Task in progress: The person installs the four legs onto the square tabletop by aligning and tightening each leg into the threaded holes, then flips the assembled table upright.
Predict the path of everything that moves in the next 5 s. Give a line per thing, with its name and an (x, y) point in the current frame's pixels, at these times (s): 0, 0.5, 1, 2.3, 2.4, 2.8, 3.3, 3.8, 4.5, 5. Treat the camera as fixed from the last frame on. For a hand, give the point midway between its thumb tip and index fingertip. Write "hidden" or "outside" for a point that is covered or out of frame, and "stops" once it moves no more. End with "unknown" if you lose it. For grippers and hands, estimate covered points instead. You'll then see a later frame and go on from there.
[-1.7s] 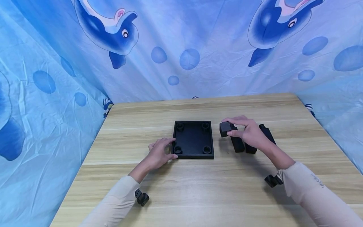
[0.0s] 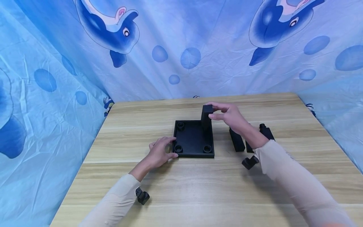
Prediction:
black square table leg: (206, 117) (199, 116) (191, 116) (180, 117) stops
right hand: (205, 109) (196, 109) (188, 108) (176, 110) (176, 110) (174, 108) (174, 111) (171, 108) (175, 111) (171, 109)

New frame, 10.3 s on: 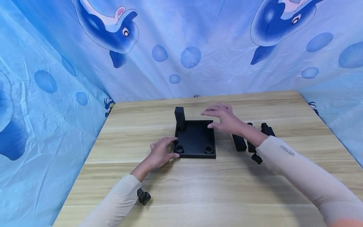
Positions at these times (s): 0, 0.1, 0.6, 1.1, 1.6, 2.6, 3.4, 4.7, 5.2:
black square table leg: (238, 141) (238, 141) (238, 141) (238, 141) (238, 141) (238, 137) (232, 131) (221, 116) (211, 114)
right hand: (202, 120) (205, 122) (219, 127) (233, 135) (238, 145) (238, 148) (230, 127) (220, 108) (211, 106)

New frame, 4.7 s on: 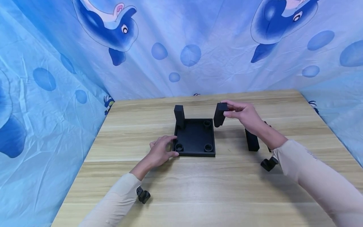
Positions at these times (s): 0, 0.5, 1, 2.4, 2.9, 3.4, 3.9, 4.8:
black square table leg: (220, 115) (211, 113) (209, 114) stops
right hand: (220, 107) (211, 104) (209, 106) (203, 111) stops

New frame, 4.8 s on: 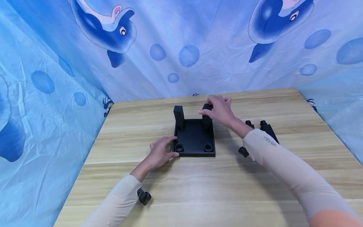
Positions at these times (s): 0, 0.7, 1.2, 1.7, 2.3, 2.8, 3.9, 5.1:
right hand: (200, 109) (202, 110) (202, 108) (202, 109) (202, 106) (202, 109) (203, 108) (216, 115)

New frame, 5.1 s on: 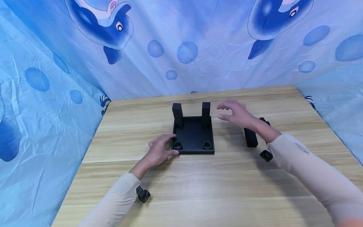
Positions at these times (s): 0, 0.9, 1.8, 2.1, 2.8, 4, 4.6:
black square table leg: (251, 136) (251, 136) (251, 136) (250, 132) (250, 133) (238, 128) (231, 126)
right hand: (215, 112) (230, 123) (251, 135) (251, 141) (250, 142) (239, 122) (231, 119)

